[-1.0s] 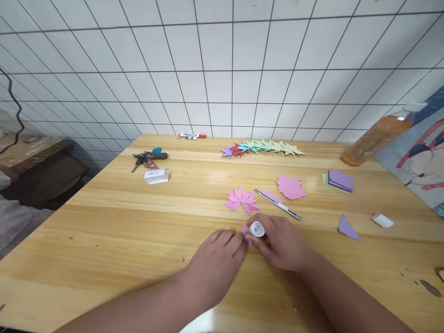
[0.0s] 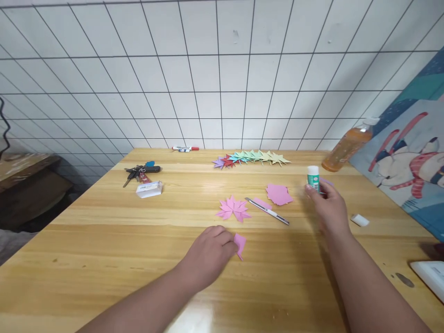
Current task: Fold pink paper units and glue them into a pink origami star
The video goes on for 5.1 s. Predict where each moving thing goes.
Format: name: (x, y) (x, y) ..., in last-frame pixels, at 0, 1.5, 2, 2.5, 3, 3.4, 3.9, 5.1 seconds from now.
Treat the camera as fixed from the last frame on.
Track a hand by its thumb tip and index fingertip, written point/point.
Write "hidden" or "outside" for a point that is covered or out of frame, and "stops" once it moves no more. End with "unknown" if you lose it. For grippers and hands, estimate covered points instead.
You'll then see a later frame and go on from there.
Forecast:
white and green glue stick: (314, 182) (306, 190) stops
small pink paper piece: (239, 244) (235, 230) (236, 234) (237, 237) (236, 239) (241, 251) (234, 263) (239, 250)
left hand: (232, 249)/(235, 253) (222, 228)/(225, 218) (228, 236)/(229, 238) (231, 236)/(231, 241) (229, 235)/(229, 240) (227, 233)/(229, 237) (237, 243)/(234, 249) (235, 239)/(233, 243)
right hand: (307, 186)/(310, 181) (239, 228)/(235, 229) (239, 231)/(233, 238) (240, 231)/(239, 233) (241, 242)/(236, 234) (239, 246)/(239, 238) (233, 255)/(237, 241) (237, 245)/(239, 254)

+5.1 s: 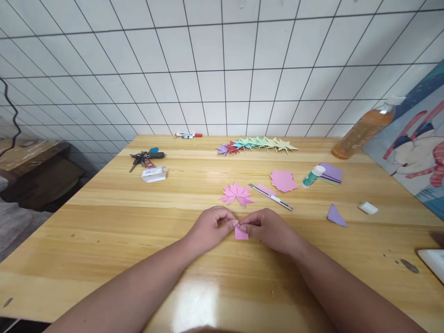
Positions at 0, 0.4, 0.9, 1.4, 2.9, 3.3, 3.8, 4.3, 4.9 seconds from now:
small pink paper piece: (241, 232) (242, 232) (241, 233) (241, 231) (240, 226) (239, 226) (238, 214) (239, 216) (266, 207)
left hand: (237, 222)/(235, 226) (236, 225)/(239, 226) (237, 227)/(238, 229) (238, 227)/(238, 232) (237, 226)/(236, 230) (236, 225)/(236, 229) (231, 216)/(232, 217) (240, 225)/(236, 227) (216, 198)/(238, 188)
right hand: (240, 227)/(241, 235) (240, 231)/(242, 234) (242, 230)/(242, 234) (240, 232)/(241, 232) (245, 227)/(245, 231) (245, 226)/(243, 230) (243, 223)/(240, 207) (236, 218)/(234, 221) (270, 209)/(267, 209)

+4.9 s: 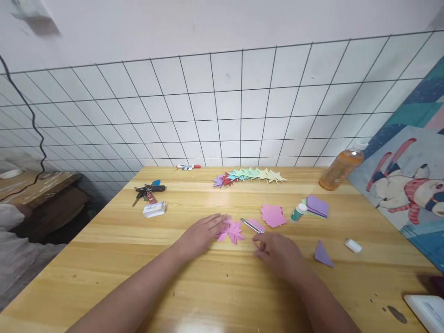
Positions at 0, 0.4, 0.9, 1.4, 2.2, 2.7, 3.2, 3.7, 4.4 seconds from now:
white and green glue stick: (298, 213) (298, 213) (296, 207) (243, 249) stops
small pink paper piece: (256, 245) (253, 255) (253, 255) hidden hidden hidden hidden hidden hidden
pink origami star: (230, 230) (230, 235) (232, 246) (231, 250) stops
left hand: (209, 235)/(230, 225) (217, 244)/(228, 231) (225, 285)/(233, 260) (232, 291)/(234, 261) (234, 287)/(238, 262) (239, 295)/(241, 263) (237, 292)/(242, 269) (240, 298)/(242, 268) (236, 293)/(237, 262)
right hand: (260, 249)/(257, 247) (302, 219)/(345, 214) (298, 215)/(297, 206) (239, 247)/(241, 245) (238, 242)/(243, 246) (237, 244)/(242, 246) (237, 242)/(242, 245) (240, 242)/(246, 244) (240, 243)/(242, 242)

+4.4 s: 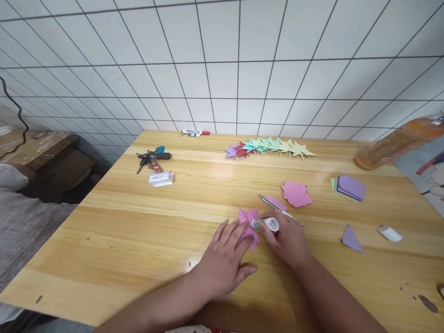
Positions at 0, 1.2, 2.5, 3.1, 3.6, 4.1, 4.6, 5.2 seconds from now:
white and green glue stick: (265, 225) (266, 220) (252, 227) (268, 223) (254, 242) (247, 239) (257, 227) (247, 245)
pink origami star: (248, 227) (249, 228) (241, 228) (244, 237) (238, 237) (235, 236) (244, 240) (234, 237)
left hand: (255, 269)/(254, 239) (258, 268)/(254, 233) (260, 275)/(252, 238) (239, 254)/(240, 245) (261, 299)/(251, 253) (263, 293)/(249, 248) (242, 260)/(248, 253) (258, 295)/(248, 255)
right hand: (260, 222)/(262, 220) (261, 217)/(267, 219) (246, 227)/(251, 224) (267, 219)/(268, 215) (248, 241)/(249, 239) (243, 238)/(246, 236) (253, 225)/(255, 221) (244, 246)/(242, 242)

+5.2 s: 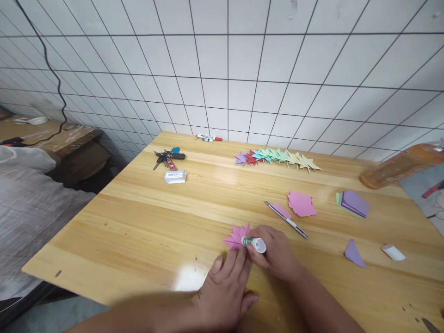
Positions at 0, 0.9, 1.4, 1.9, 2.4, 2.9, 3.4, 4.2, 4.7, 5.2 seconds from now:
white and green glue stick: (253, 243) (247, 236) (248, 233) (248, 233) (249, 228) (276, 224) (288, 215) (305, 209) (298, 219) (253, 225)
pink origami star: (239, 238) (236, 238) (238, 240) (238, 241) (241, 242) (247, 245) (248, 245) (250, 256) (247, 233) (243, 232)
left hand: (260, 296)/(251, 256) (259, 298)/(252, 254) (256, 294)/(252, 253) (259, 295)/(251, 253) (259, 296)/(251, 255) (244, 256)/(254, 245) (249, 241)/(247, 220) (237, 259)/(262, 264) (243, 244)/(247, 228) (238, 264)/(248, 243)
right hand: (249, 246)/(247, 242) (240, 238)/(243, 235) (241, 234)/(246, 234) (241, 232)/(246, 233) (242, 228)/(245, 227) (272, 225)/(275, 220) (292, 221)/(291, 209) (312, 216)/(300, 209) (302, 222)/(299, 214) (251, 229)/(251, 225)

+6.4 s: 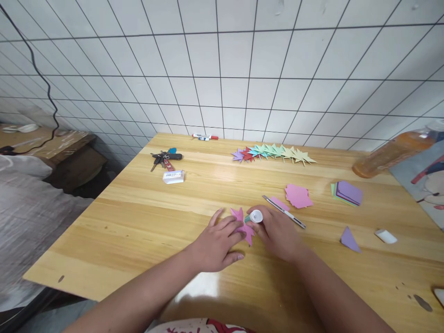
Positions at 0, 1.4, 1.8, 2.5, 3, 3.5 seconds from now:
white and green glue stick: (253, 217) (254, 214) (245, 220) (291, 218) (337, 205) (339, 204)
left hand: (245, 258)/(246, 239) (241, 256)/(246, 238) (243, 256)/(245, 239) (238, 263)/(244, 237) (238, 246)/(243, 243) (235, 243)/(246, 237)
right hand: (250, 221)/(250, 216) (253, 215)/(252, 212) (242, 224)/(241, 219) (289, 226)/(282, 213) (328, 207)/(332, 206) (300, 228)/(299, 226)

